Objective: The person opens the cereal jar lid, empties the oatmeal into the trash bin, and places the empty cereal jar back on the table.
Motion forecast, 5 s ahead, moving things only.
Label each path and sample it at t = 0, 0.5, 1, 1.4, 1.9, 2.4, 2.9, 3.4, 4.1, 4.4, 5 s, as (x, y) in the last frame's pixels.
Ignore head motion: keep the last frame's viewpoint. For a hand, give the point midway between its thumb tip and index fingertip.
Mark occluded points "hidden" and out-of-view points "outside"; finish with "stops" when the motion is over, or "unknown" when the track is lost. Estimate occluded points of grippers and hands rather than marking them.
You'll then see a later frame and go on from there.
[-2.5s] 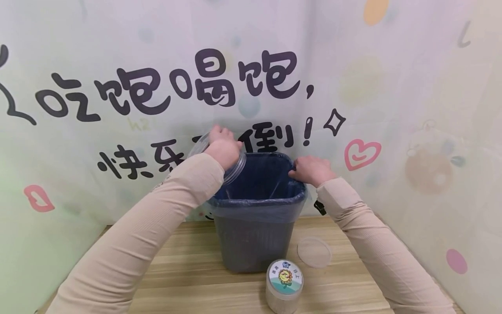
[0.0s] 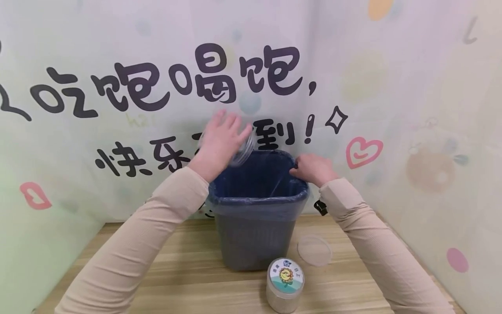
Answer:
clear plastic tub: (230, 145) (236, 160) (228, 154) (212, 152) (183, 167) (185, 209) (193, 234) stops
left hand: (235, 140) (235, 153) (227, 153) (206, 151) (178, 169) (182, 208) (190, 230) (189, 234) (182, 236) (179, 231) (192, 244)
right hand: (295, 172) (296, 172) (296, 172) (296, 172) (295, 172) (294, 172) (295, 172) (295, 173) (297, 172) (301, 165) (314, 199)

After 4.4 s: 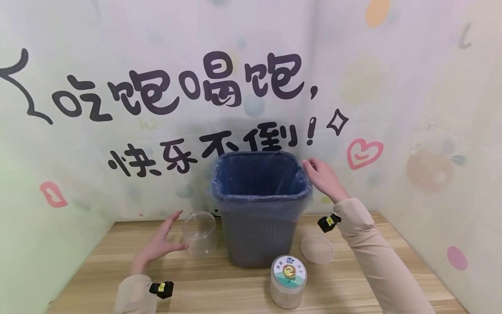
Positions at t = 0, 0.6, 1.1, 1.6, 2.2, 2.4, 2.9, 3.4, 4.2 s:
clear plastic oatmeal jar: (288, 290) (288, 290) (288, 290) (288, 290) (288, 290) (287, 289) (289, 288) (285, 284) (265, 276)
jar lid with cartoon label: (289, 272) (289, 272) (289, 272) (289, 272) (289, 272) (290, 273) (292, 273) (294, 271) (279, 269)
left hand: (186, 228) (199, 241) (212, 255) (232, 270) (272, 281) (280, 282) (287, 279) (285, 276) (271, 274)
right hand: (303, 165) (316, 199) (311, 225) (308, 231) (307, 234) (305, 235) (305, 236) (308, 241) (287, 257)

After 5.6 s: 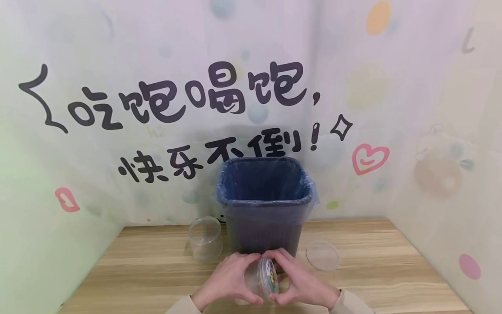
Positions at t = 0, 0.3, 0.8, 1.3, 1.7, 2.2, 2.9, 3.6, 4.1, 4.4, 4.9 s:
clear plastic oatmeal jar: (254, 278) (254, 281) (253, 292) (252, 292) (251, 288) (253, 292) (251, 295) (243, 299) (233, 299) (227, 299) (217, 297)
jar lid with cartoon label: (269, 277) (269, 279) (267, 290) (266, 288) (265, 284) (268, 288) (268, 294) (261, 298) (262, 299) (282, 289) (304, 284)
left hand: (262, 278) (262, 281) (260, 289) (259, 287) (261, 288) (262, 291) (259, 290) (255, 296) unknown
right hand: (265, 276) (265, 278) (260, 290) (263, 289) (263, 278) (263, 285) (262, 299) outside (259, 313) (276, 299) (299, 292)

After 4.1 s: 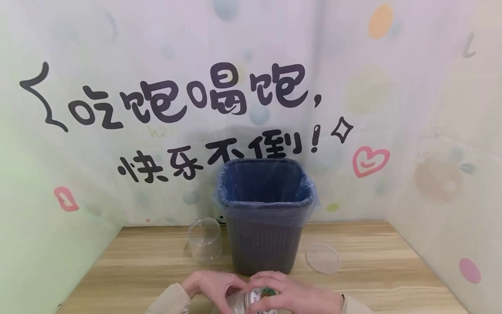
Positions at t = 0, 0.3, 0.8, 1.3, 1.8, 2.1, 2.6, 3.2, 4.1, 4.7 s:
clear plastic oatmeal jar: (233, 301) (227, 301) (217, 299) (217, 299) (216, 294) (215, 288) (213, 276) (216, 282) (214, 287) (212, 283)
jar lid with cartoon label: (263, 301) (282, 291) (304, 287) (310, 283) (310, 278) stops
right hand: outside (276, 302) (298, 294) (302, 287) (302, 283) (304, 270) (317, 221) (307, 180) (306, 181) (304, 183)

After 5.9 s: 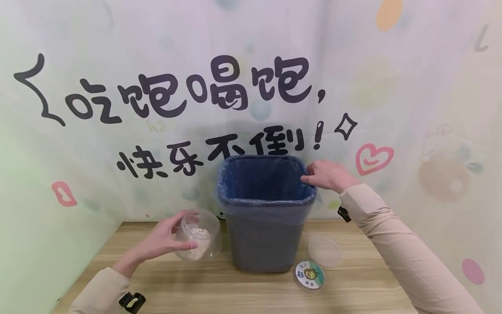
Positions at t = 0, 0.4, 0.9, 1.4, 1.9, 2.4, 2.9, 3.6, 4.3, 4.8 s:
clear plastic oatmeal jar: (197, 235) (190, 219) (186, 195) (196, 177) (217, 158) (223, 157) stops
left hand: (198, 228) (193, 212) (190, 187) (200, 168) (218, 158) (225, 157) stops

